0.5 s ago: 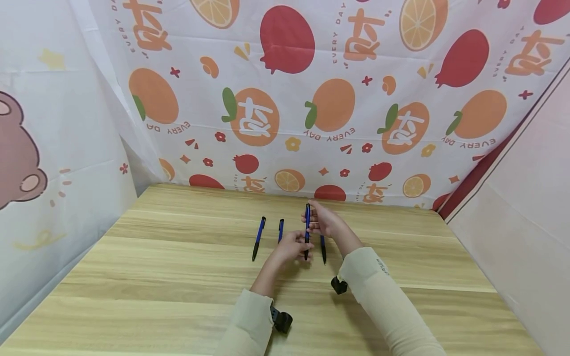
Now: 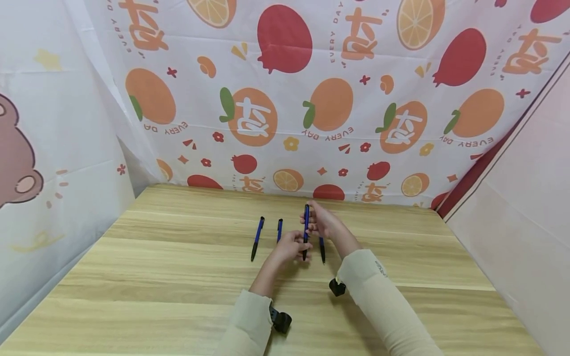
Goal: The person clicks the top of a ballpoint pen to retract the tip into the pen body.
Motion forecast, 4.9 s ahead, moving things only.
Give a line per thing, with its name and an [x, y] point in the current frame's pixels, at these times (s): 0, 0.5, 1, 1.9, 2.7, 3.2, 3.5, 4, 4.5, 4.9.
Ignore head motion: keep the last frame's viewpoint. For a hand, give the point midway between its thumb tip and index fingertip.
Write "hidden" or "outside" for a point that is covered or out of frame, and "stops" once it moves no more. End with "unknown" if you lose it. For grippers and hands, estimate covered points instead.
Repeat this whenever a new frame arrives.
right hand: [289, 211] [289, 213] [290, 212] [293, 211] [289, 214] [284, 224] [287, 229] [289, 232] [292, 228] [305, 221]

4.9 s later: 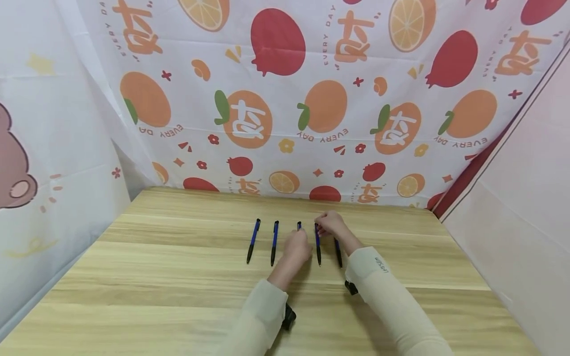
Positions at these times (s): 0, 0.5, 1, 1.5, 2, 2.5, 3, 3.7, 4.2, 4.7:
blue and black ballpoint pen: [318, 243] [318, 243] [325, 242] stops
left hand: [292, 242] [302, 240] [304, 247] [305, 250] [307, 246] stops
right hand: [301, 222] [309, 227] [308, 233] [310, 228] [311, 218] [310, 213] stops

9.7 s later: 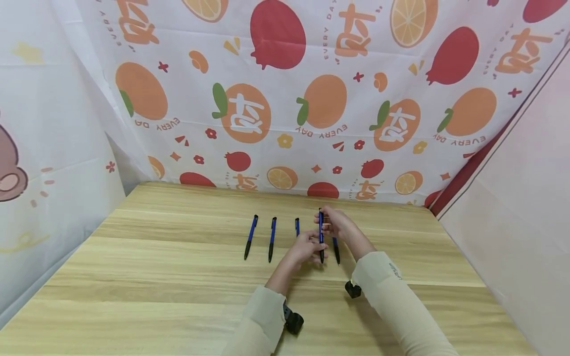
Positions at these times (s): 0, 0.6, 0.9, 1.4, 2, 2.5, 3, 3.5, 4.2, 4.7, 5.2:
blue and black ballpoint pen: [336, 243] [336, 243] [336, 243] [336, 243] [336, 243] [336, 243] [336, 243] [336, 243] [345, 233] stops
left hand: [310, 242] [309, 246] [309, 251] [306, 248] [306, 246] [306, 239] [321, 237] [323, 244] [322, 244] [328, 237] [324, 234]
right hand: [304, 213] [302, 216] [301, 219] [303, 223] [302, 226] [310, 220] [324, 223] [322, 231] [321, 233] [323, 218] [322, 213]

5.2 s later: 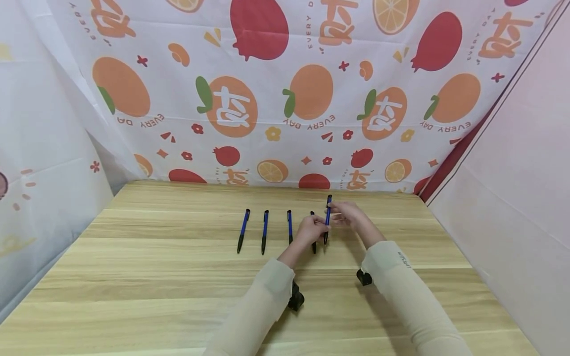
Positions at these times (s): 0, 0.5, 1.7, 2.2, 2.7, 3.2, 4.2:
blue and black ballpoint pen: [328, 220] [328, 221] [316, 220] [325, 226] [325, 225] stops

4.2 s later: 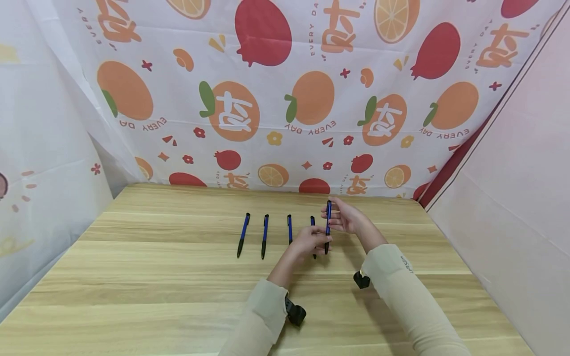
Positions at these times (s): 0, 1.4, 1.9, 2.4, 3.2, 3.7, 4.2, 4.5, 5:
right hand: [311, 204] [308, 202] [308, 202] [309, 202] [312, 205] [316, 210] [318, 216] [317, 220] [318, 222]

